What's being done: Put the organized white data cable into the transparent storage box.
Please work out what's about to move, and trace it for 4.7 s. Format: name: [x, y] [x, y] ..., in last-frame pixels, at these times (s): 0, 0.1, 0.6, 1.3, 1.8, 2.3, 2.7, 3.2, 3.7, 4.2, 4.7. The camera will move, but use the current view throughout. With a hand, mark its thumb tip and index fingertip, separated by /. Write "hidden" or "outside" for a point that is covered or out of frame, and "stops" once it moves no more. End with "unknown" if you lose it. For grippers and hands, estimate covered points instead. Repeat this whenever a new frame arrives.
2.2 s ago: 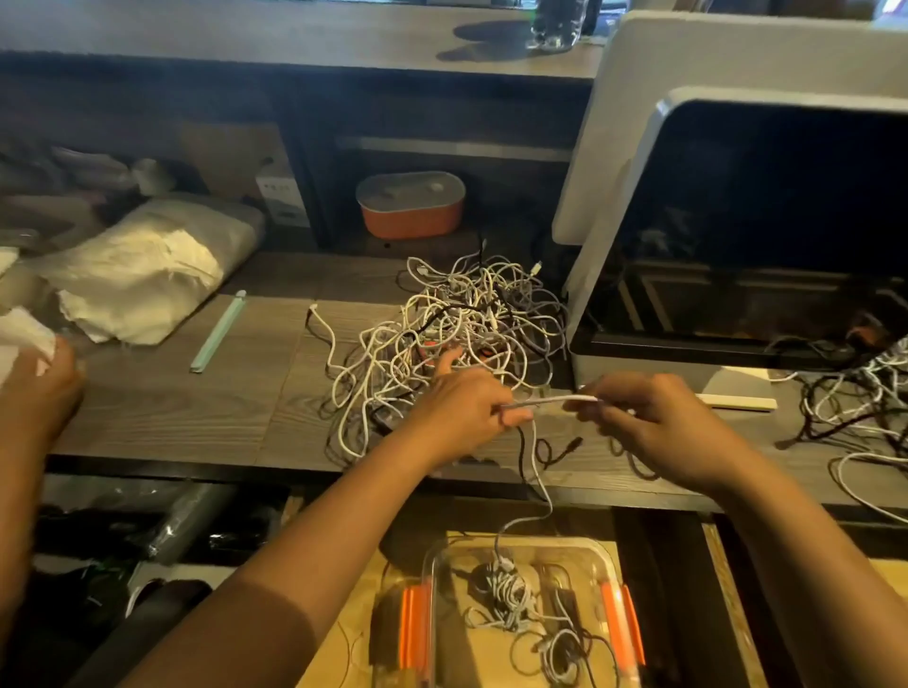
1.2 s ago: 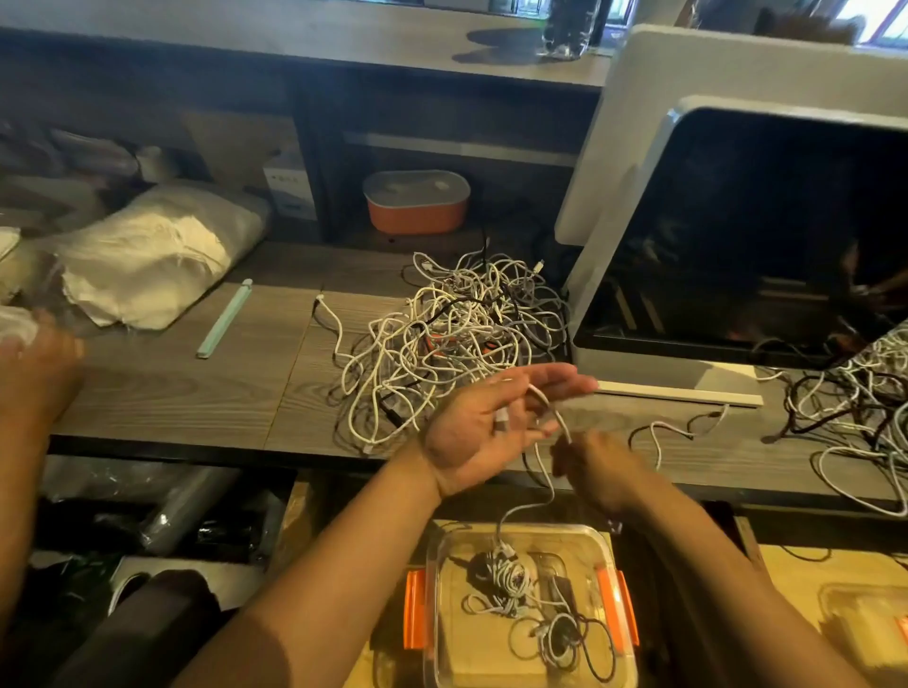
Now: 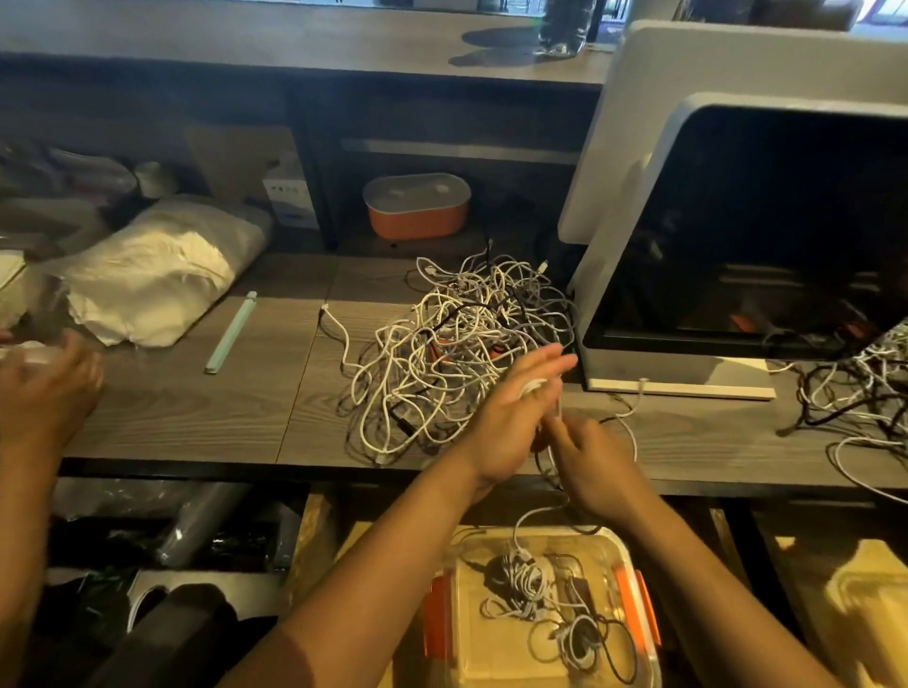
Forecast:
white data cable: [550, 397] [547, 404] [534, 445] [552, 415] [550, 423] [566, 402] [567, 404] [547, 426] [571, 436] [549, 427] [509, 472]
left hand: [555, 379]/[576, 354] [559, 349]/[577, 323] [531, 372]/[522, 395] [537, 433]/[565, 407] [557, 330]/[568, 333] [578, 421]/[557, 381] [532, 422]/[562, 395] [551, 322]/[554, 353] [572, 433]/[521, 397] [565, 404]/[596, 388] [542, 382]/[528, 378]
right hand: [541, 406]/[525, 445] [515, 429]/[510, 467] [529, 442]/[529, 444] [584, 409]/[574, 423] [506, 455]/[494, 453] [588, 397]/[575, 404] [599, 396]/[599, 399] [509, 444]/[499, 468] [570, 435]/[566, 443] [575, 422]/[554, 427] [508, 482]/[502, 497]

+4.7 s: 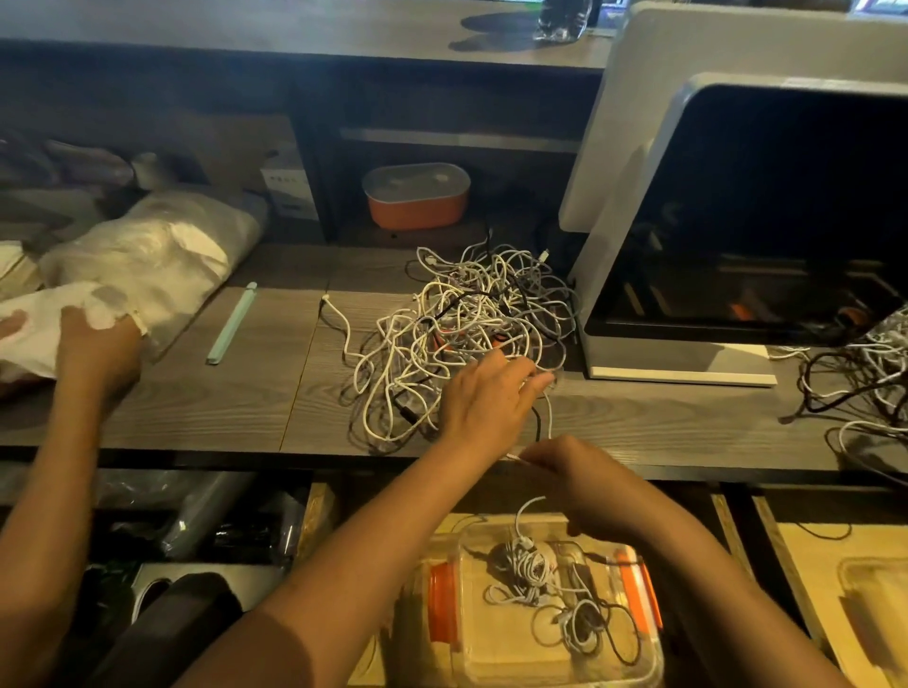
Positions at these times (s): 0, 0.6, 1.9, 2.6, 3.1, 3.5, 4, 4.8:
white data cable: [514, 457] [546, 431] [548, 436] [540, 392] [516, 408] [573, 475] [511, 415] [553, 434]
left hand: [545, 367]/[531, 364] [513, 447]/[539, 437] [556, 466]/[582, 403] [494, 351]/[532, 398] [486, 358]/[502, 408] [564, 416]/[567, 467] [469, 368]/[500, 417] [530, 390]/[542, 416]
right hand: [512, 467]/[506, 481] [577, 412]/[571, 419] [550, 438]/[541, 450] [525, 461]/[511, 438] [511, 475]/[500, 473] [566, 448]/[570, 447] [503, 455]/[486, 462] [553, 399]/[543, 422]

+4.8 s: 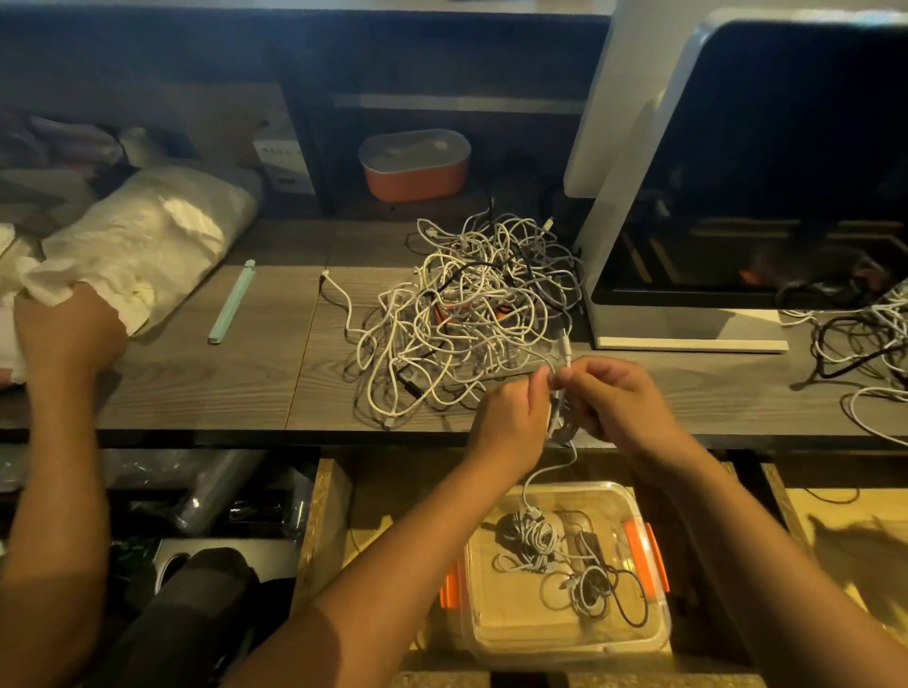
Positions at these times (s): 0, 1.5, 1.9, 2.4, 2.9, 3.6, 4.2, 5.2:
white data cable: [559, 404] [552, 381] [556, 381] [542, 392] [556, 398] [534, 392] [543, 540] [506, 603]
white data cable: [565, 462] [565, 462] [565, 462] [565, 462] [565, 462] [565, 462] [565, 462] [619, 423]
left hand: [535, 360]/[548, 387] [583, 377]/[605, 372] [558, 368]/[586, 371] [507, 344]/[536, 396] [525, 351]/[545, 403] [510, 353]/[537, 391] [532, 500]/[545, 528] [524, 422]/[550, 373]
right hand: [559, 369]/[549, 393] [583, 367]/[561, 372] [577, 375]/[565, 376] [544, 405]/[539, 370] [560, 397]/[556, 396] [548, 403]/[535, 393] [570, 539]/[566, 544] [557, 442]/[558, 441]

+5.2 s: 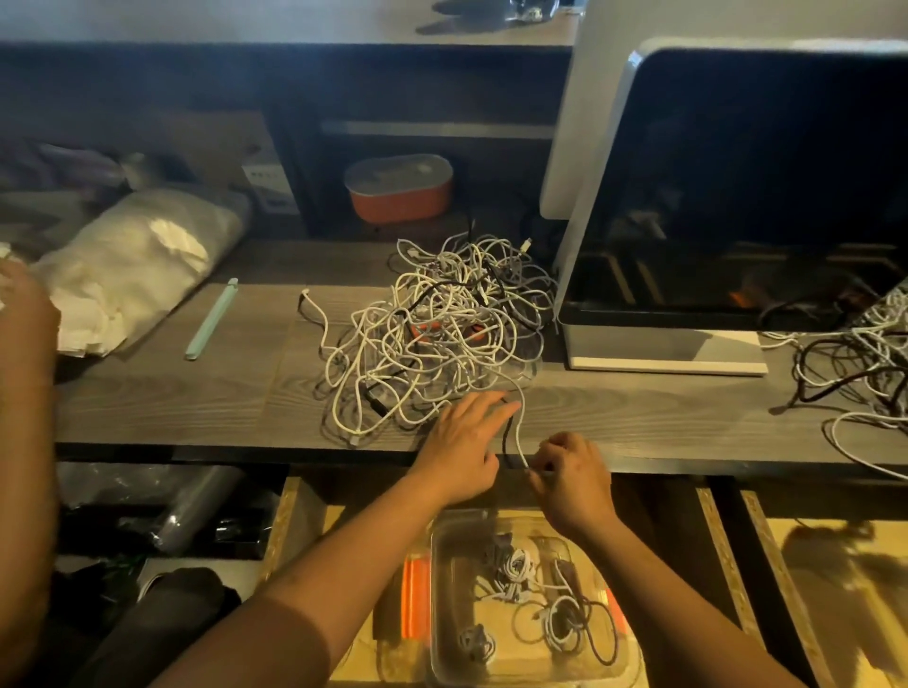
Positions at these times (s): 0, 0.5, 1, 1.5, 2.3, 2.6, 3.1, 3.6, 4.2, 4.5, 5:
white data cable: [521, 443] [493, 323] [473, 332] [447, 279] [336, 250] [267, 170] [422, 265] [471, 219] [447, 176] [505, 247] [485, 268]
left hand: [489, 443]/[516, 393] [500, 352]/[475, 310] [495, 364]/[488, 341] [487, 362]/[482, 325] [472, 368]/[464, 332] [481, 373]/[459, 325] [495, 367]/[511, 325] [521, 352]/[522, 341] [505, 363]/[509, 341] [515, 358]/[501, 324] [485, 366]/[508, 318]
right hand: [524, 464]/[526, 463] [507, 351]/[494, 349] [490, 377]/[513, 374] [539, 319]/[521, 328] [475, 373]/[485, 386] [482, 361]/[478, 375] [526, 347]/[521, 347] [550, 314]/[527, 320] [510, 346]/[505, 367] [529, 327]/[519, 363] [531, 372]/[534, 375]

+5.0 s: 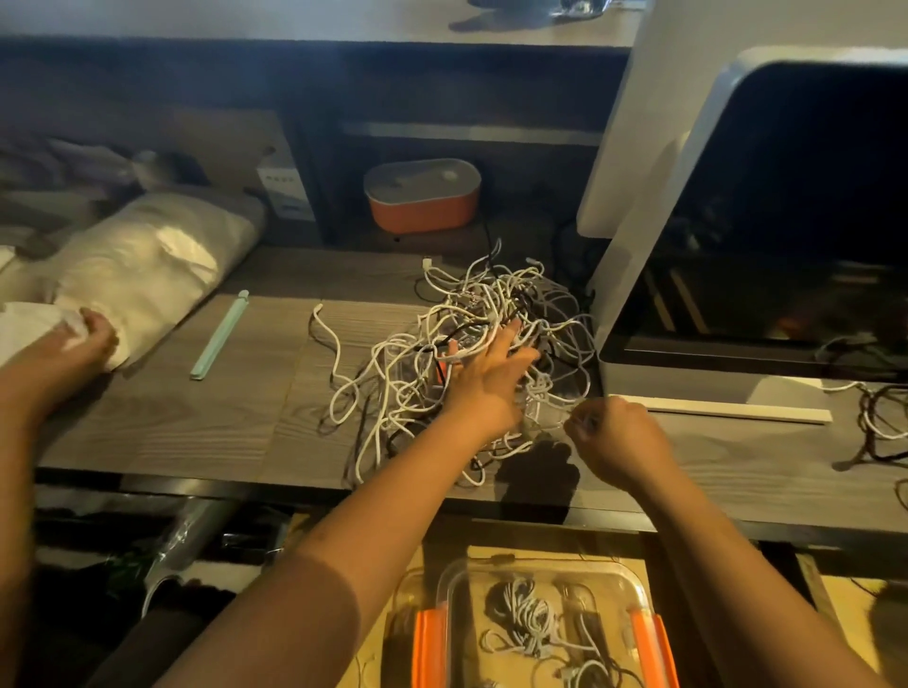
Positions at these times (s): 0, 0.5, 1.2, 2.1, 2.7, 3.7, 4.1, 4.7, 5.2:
white data cable: [573, 407] [572, 403] [623, 420] [603, 396] [615, 415] [597, 415] [611, 424] [614, 403] [621, 409]
left hand: [512, 404]/[540, 351] [543, 396]/[571, 364] [557, 391]/[541, 363] [544, 380]/[530, 340] [586, 383]/[581, 360] [561, 399]/[548, 381] [563, 400]/[554, 406] [576, 387]/[571, 387] [571, 406]/[564, 412]
right hand: [565, 415]/[567, 417] [557, 389]/[551, 381] [641, 377]/[613, 372] [606, 388]/[588, 400] [608, 384]/[590, 397] [566, 410]/[569, 417] [608, 382]/[598, 385] [599, 377]/[594, 389] [636, 378]/[628, 385]

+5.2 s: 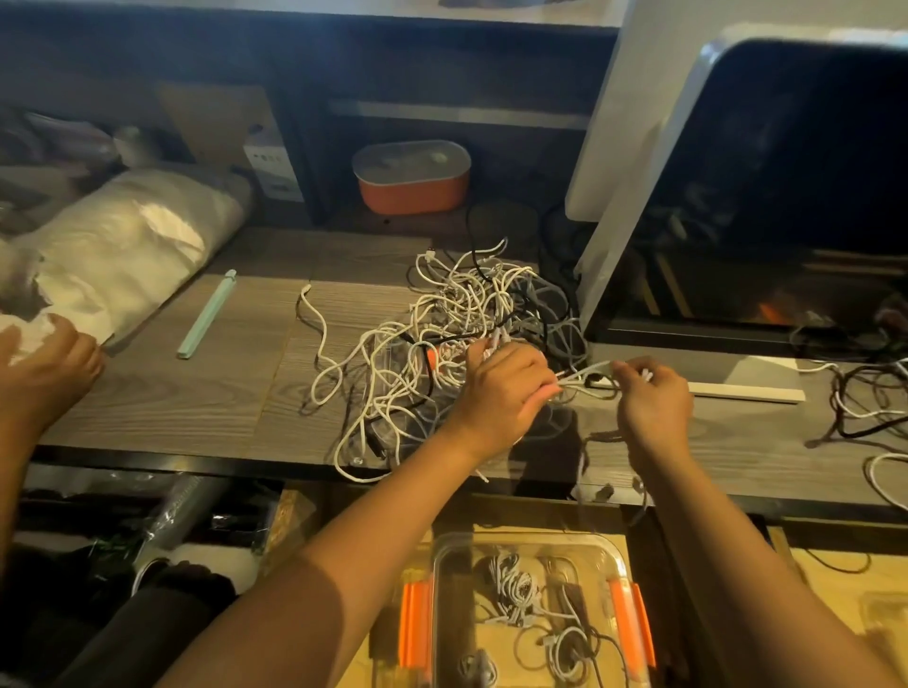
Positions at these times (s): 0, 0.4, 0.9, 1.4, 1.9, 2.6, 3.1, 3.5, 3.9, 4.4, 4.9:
white data cable: [603, 386] [618, 399] [637, 403] [626, 412] [621, 426] [594, 416] [519, 458] [527, 465] [552, 432] [567, 427] [556, 522]
left hand: [555, 382]/[549, 389] [545, 403]/[528, 397] [539, 367]/[531, 358] [572, 396]/[576, 395] [544, 417]/[525, 427] [512, 434]/[540, 424] [519, 339]/[526, 354] [490, 394]/[523, 371] [552, 439]/[500, 441] [526, 440]/[559, 414] [546, 340]/[563, 343]
right hand: [618, 357]/[611, 364] [608, 346]/[604, 367] [643, 325]/[628, 340] [615, 356]/[600, 364] [639, 432]/[631, 426] [610, 420]/[613, 430] [504, 479]/[495, 486] [525, 487]/[515, 499] [584, 425]/[556, 401] [613, 433]/[589, 413] [529, 476]/[527, 480]

